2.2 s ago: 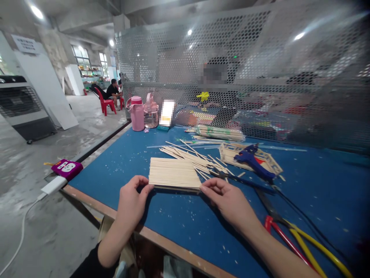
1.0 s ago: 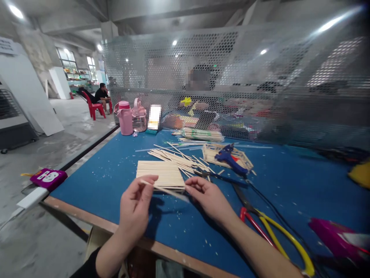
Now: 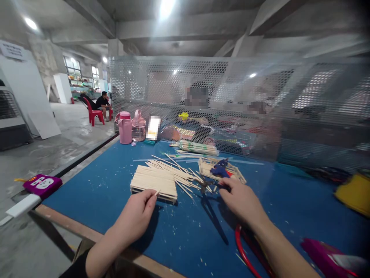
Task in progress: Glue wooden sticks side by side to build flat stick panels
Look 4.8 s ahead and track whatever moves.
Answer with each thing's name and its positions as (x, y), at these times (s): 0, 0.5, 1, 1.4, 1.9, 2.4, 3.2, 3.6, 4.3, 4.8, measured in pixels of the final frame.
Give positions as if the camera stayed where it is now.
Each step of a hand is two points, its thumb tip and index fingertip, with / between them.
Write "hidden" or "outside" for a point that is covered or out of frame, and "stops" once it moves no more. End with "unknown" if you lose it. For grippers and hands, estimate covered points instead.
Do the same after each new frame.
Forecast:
single wooden stick: (157, 193) (170, 167) (184, 186) (172, 175) (176, 177) (179, 185) (178, 188) (181, 184) (170, 192) (163, 198)
dark blue-handled cutters: (210, 186) (204, 166) (201, 173) (229, 170) (192, 186) (189, 189) (189, 191) (189, 191) (216, 174) (209, 190)
left hand: (157, 195)/(162, 204) (180, 176)/(175, 172) (191, 190)/(188, 206) (173, 177)/(180, 186) (179, 179)/(183, 184) (183, 185)/(181, 200) (186, 190)/(185, 199) (183, 184)/(182, 198) (181, 183)/(180, 199) (149, 193)/(149, 191)
right hand: (221, 189)/(218, 190) (217, 184)/(217, 179) (200, 194)/(196, 180) (212, 198)/(196, 173) (202, 206)/(187, 177) (202, 208)/(184, 178) (197, 206)/(181, 182) (196, 206)/(180, 184) (215, 188)/(210, 175) (199, 183)/(206, 179)

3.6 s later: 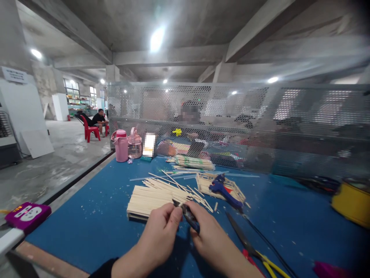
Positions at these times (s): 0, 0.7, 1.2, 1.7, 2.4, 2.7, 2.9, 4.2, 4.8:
single wooden stick: (179, 206) (168, 217) (160, 224) (150, 225) (153, 216) (154, 218) (153, 217) (156, 224) (156, 223)
dark blue-handled cutters: (187, 214) (212, 192) (207, 210) (215, 215) stops
left hand: (181, 206)/(181, 223) (178, 206)/(179, 223) (146, 219)/(146, 216) (135, 216)/(133, 214) (130, 213)/(133, 214) (130, 212)/(133, 212) (130, 211)/(133, 211) (131, 221)/(130, 222) (133, 220)/(131, 221)
right hand: (197, 230)/(179, 205) (214, 208)/(207, 193) (197, 202)/(204, 198) (171, 236)/(170, 235) (176, 220)/(175, 227) (176, 221)/(175, 226) (174, 220)/(176, 223) (176, 225)/(181, 221) (177, 225)/(182, 221)

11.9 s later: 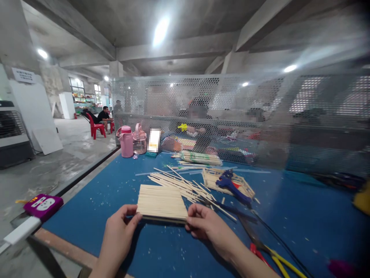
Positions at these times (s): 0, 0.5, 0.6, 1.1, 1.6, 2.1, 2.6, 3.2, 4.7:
right hand: (184, 218)/(190, 216) (185, 219)/(190, 216) (185, 219)/(190, 216) (184, 219)/(190, 216) (183, 220)/(190, 217) (188, 228)/(191, 218) (183, 218)/(189, 217) (183, 215)/(185, 219) (181, 215)/(187, 220)

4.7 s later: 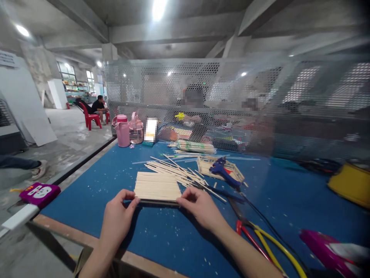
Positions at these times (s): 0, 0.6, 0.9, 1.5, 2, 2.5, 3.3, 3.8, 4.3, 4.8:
left hand: (137, 196)/(136, 198) (155, 226)/(158, 216) (168, 238)/(170, 212) (155, 202)/(158, 200) (150, 201)/(154, 201) (154, 197)/(156, 200) stops
right hand: (177, 198)/(183, 202) (177, 197)/(183, 202) (177, 198)/(183, 202) (177, 198)/(183, 202) (185, 200)/(185, 199) (182, 201)/(185, 200) (181, 199)/(185, 200) (182, 200)/(184, 200) (188, 203)/(186, 197) (179, 198)/(177, 201)

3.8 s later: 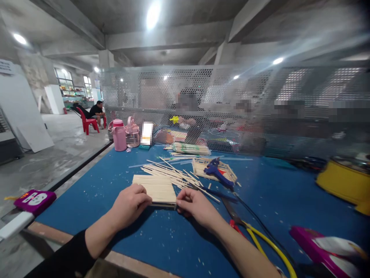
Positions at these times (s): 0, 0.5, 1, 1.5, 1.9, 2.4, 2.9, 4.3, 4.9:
single wooden stick: (158, 202) (158, 204) (156, 202) (152, 202) (153, 201) (158, 196) (157, 199) (140, 189) (159, 196)
wooden stick panel assembly: (154, 189) (154, 189) (154, 189) (154, 189) (152, 189) (157, 191) (156, 192) (138, 180) (158, 188)
left hand: (149, 199)/(150, 203) (149, 199)/(151, 203) (149, 198)/(150, 202) (129, 203)/(127, 188) (133, 200)/(133, 193) (137, 196)/(135, 191) (136, 198)/(134, 196) (113, 192)/(109, 192) (137, 193)/(134, 191)
right hand: (175, 202)/(178, 201) (181, 204)/(179, 198) (172, 200)/(171, 203) (172, 199)/(171, 203) (172, 198)/(172, 201) (177, 191)/(180, 196) (177, 194)/(178, 197) (163, 181)/(163, 184) (183, 183)/(180, 190)

